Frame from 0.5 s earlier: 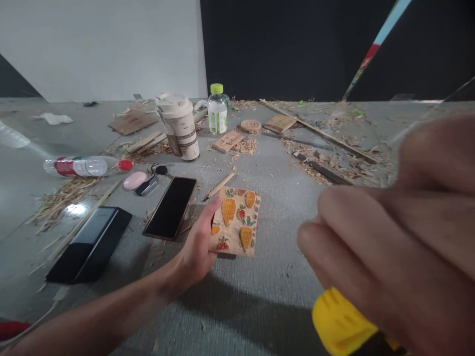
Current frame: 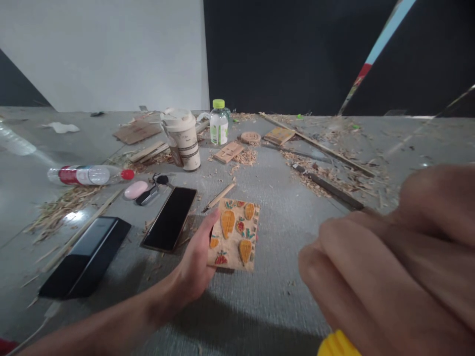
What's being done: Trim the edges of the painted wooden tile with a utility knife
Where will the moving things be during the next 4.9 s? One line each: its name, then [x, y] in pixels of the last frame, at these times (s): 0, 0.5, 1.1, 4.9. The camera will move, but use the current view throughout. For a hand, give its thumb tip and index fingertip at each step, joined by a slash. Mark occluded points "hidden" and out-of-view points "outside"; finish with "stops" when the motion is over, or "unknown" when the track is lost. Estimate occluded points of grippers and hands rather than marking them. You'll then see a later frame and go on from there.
painted wooden tile: [234, 234] [233, 233] [228, 223] [230, 228]
yellow utility knife: hidden [369, 218] [290, 227] hidden
left hand: [222, 208]/[241, 210] [222, 207]/[241, 209] [226, 208]/[236, 202] [238, 223]/[230, 202]

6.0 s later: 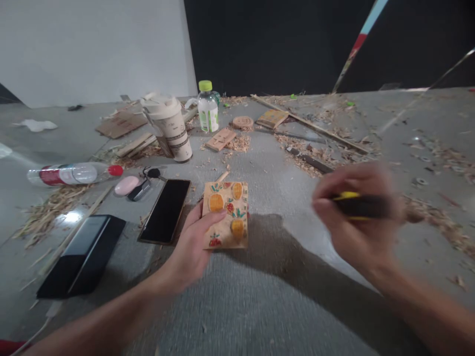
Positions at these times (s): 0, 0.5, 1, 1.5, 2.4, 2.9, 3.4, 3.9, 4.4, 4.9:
painted wooden tile: [226, 215] [217, 196] [214, 191] [213, 195] [215, 200] [215, 200] [216, 201] [214, 196] [219, 199] [230, 205]
yellow utility knife: [355, 205] [273, 227] [270, 228] [276, 219] [272, 227] [274, 225] [294, 201] [285, 213] [283, 210] [314, 181]
left hand: [231, 209]/[225, 196] [214, 195]/[217, 176] [217, 193]/[202, 170] [218, 196]/[209, 178] [230, 202]/[218, 186] [234, 207]/[231, 199] [229, 205]/[218, 182] [231, 203]/[215, 176] [236, 207]/[226, 182] [243, 216]/[234, 195]
right hand: [292, 200]/[306, 193] [259, 232]/[265, 234] [257, 231]/[267, 238] [262, 222]/[271, 228] [260, 230]/[270, 235] [265, 229]/[275, 230] [283, 202]/[295, 207] [273, 213]/[283, 219] [273, 211]/[283, 215] [305, 180]/[322, 198]

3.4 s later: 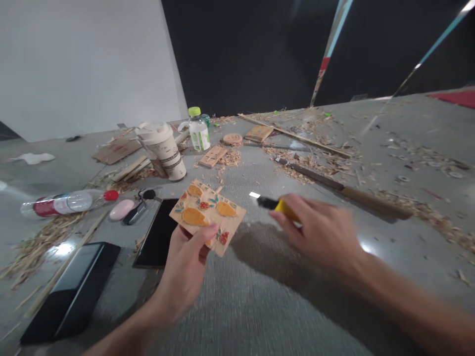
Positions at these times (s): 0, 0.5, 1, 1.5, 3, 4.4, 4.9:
painted wooden tile: [208, 217] [206, 212] [210, 214] [222, 219] [215, 221] [242, 234] [248, 239]
yellow utility knife: [286, 209] [279, 222] [277, 220] [302, 188] [280, 224] [298, 200] [298, 200]
left hand: [220, 219]/[210, 197] [223, 217]/[207, 192] [228, 221]/[217, 196] [235, 229]/[226, 209] [235, 231]/[227, 211] [244, 255]/[250, 224] [250, 260]/[253, 237]
right hand: [274, 211]/[286, 215] [266, 223]/[278, 228] [265, 221]/[277, 224] [291, 188]/[310, 203] [262, 227]/[282, 229] [303, 145]/[307, 138] [291, 165]/[292, 158]

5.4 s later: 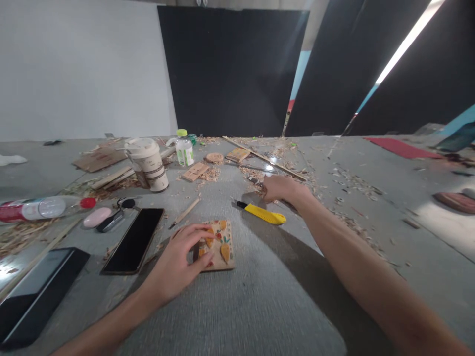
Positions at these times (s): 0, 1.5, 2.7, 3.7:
thin white wire: hidden [129, 197] [180, 215] [198, 225]
left hand: [211, 250]/[215, 241] [140, 198]/[143, 202] [189, 218]/[192, 213] [201, 232]/[198, 234]
right hand: [258, 192]/[260, 184] [221, 237]/[214, 236] [224, 243]/[217, 250] [237, 267]/[219, 270]

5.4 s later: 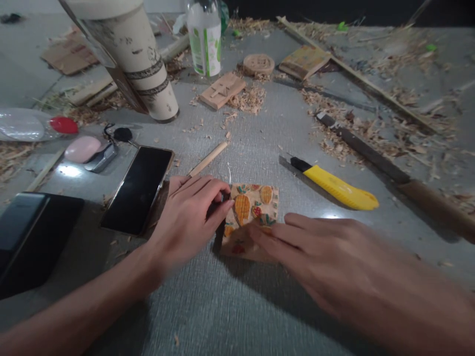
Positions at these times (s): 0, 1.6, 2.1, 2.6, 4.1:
left hand: [228, 199]/[229, 200] [228, 201]/[233, 199] [230, 201]/[234, 198] [231, 199]/[236, 197] [241, 217]/[244, 206]

